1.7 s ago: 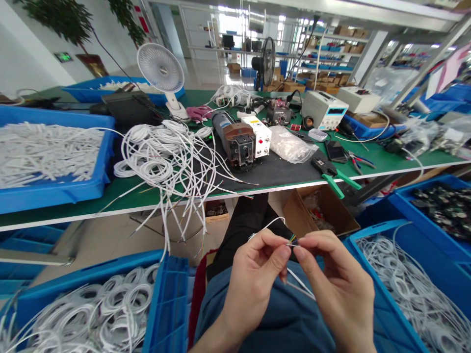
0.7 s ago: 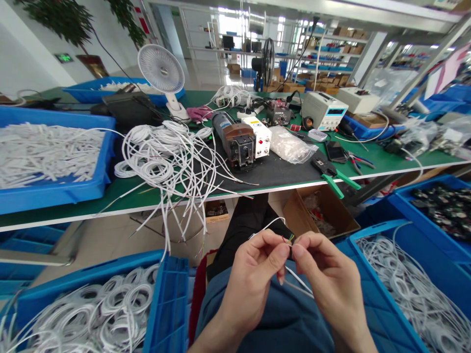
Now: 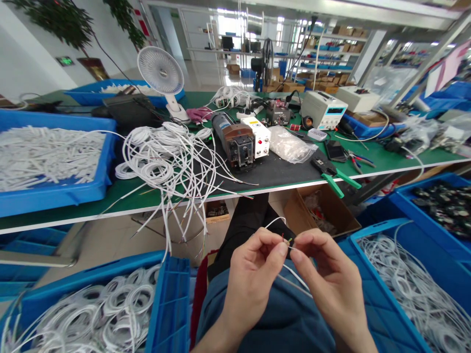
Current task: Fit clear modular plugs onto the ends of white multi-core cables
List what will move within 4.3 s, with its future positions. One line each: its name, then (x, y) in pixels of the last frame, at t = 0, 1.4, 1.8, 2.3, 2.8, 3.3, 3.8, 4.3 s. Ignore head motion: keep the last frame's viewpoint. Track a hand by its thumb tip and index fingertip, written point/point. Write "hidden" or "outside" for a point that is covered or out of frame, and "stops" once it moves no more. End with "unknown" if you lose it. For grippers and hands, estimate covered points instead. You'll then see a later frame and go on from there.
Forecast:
left hand: (284, 243)/(287, 251) (294, 252)/(295, 261) (293, 251)/(297, 259) (287, 247)/(290, 256) (287, 247)/(290, 257) (288, 248)/(294, 256) (290, 253)/(292, 265) (289, 246)/(292, 254)
right hand: (293, 251)/(295, 250) (296, 251)/(296, 249) (300, 247)/(301, 259) (298, 250)/(299, 254) (294, 248)/(293, 253) (296, 245)/(293, 250) (299, 247)/(297, 260) (297, 245)/(296, 252)

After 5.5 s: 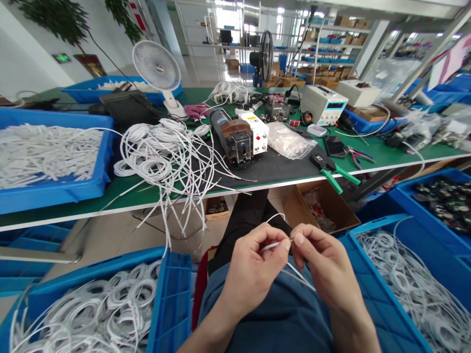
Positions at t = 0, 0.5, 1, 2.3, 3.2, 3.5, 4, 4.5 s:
white multi-core cable: (295, 272) (291, 267) (307, 253) (319, 197) (321, 200) stops
green-handled crimping pliers: (329, 171) (329, 171) (329, 171) (350, 159) (338, 171) stops
left hand: (288, 240)/(290, 250) (286, 236)/(288, 245) (323, 200)/(322, 206) (328, 174)/(327, 179) (333, 177)/(334, 182) stops
right hand: (295, 234)/(292, 246) (292, 237)/(293, 244) (324, 197)/(323, 208) (351, 173)/(339, 175) (332, 195)/(332, 192) (332, 193)/(333, 192) stops

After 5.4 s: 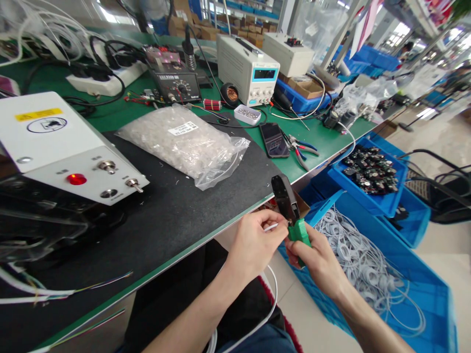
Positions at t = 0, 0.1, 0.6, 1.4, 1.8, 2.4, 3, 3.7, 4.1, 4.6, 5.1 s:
white multi-core cable: (276, 294) (276, 294) (276, 294) (248, 299) (192, 330) outside outside outside outside outside outside
green-handled crimping pliers: (294, 219) (294, 219) (294, 219) (292, 191) (277, 180) (281, 183) stops
clear modular plug: hidden hidden hidden hidden hidden hidden (173, 272) (168, 282) (164, 291) (158, 299) (162, 296)
left hand: (286, 224)/(289, 231) (286, 224)/(289, 231) (286, 225)/(289, 232) (239, 230)/(243, 242) (154, 272)/(168, 274) (148, 288)/(168, 288) (167, 281)/(175, 299) (161, 287)/(169, 299) (156, 299)/(167, 302) (163, 304)/(166, 307) (159, 309)/(146, 325)
right hand: (289, 244)/(294, 246) (289, 244)/(294, 245) (288, 243)/(294, 245) (287, 204)/(303, 184) (259, 189)/(272, 169) (220, 163)/(227, 161) (165, 275)/(181, 261) (175, 286)/(164, 279) (177, 295)/(155, 302) (174, 303)/(149, 313) (166, 300)/(163, 289)

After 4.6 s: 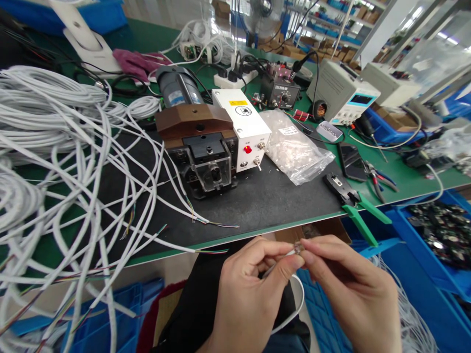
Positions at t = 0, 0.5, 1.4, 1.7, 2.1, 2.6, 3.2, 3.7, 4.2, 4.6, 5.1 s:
white multi-core cable: (302, 294) (301, 296) (214, 311) (209, 310) (212, 304) (201, 337) (227, 286) (242, 272) stops
clear modular plug: (299, 248) (295, 248) (230, 223) (220, 228) (221, 234) (220, 235) (225, 203) (216, 191) stops
left hand: (299, 253)/(299, 256) (299, 255)/(287, 262) (215, 214)/(232, 207) (216, 222)/(221, 221) (215, 226)/(220, 227) (215, 228)/(219, 230) (227, 246)/(248, 242) (243, 262)/(252, 255) (244, 258)/(252, 254) stops
right hand: (305, 257)/(303, 253) (297, 252)/(297, 243) (231, 270)/(232, 294) (220, 273)/(221, 295) (222, 264)/(217, 278) (223, 266)/(214, 271) (228, 228)/(228, 245) (219, 208)/(222, 223) (219, 204)/(222, 221) stops

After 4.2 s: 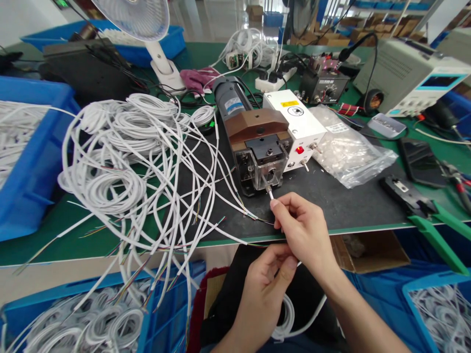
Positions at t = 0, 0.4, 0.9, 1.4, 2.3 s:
left hand: (296, 256)/(302, 253) (296, 255)/(302, 251) (296, 254)/(302, 253) (293, 252)/(299, 250) (291, 253)/(296, 245)
right hand: (272, 201)/(274, 217) (272, 200)/(274, 217) (273, 200)/(274, 215) (270, 196)/(272, 212) (268, 191)/(269, 206)

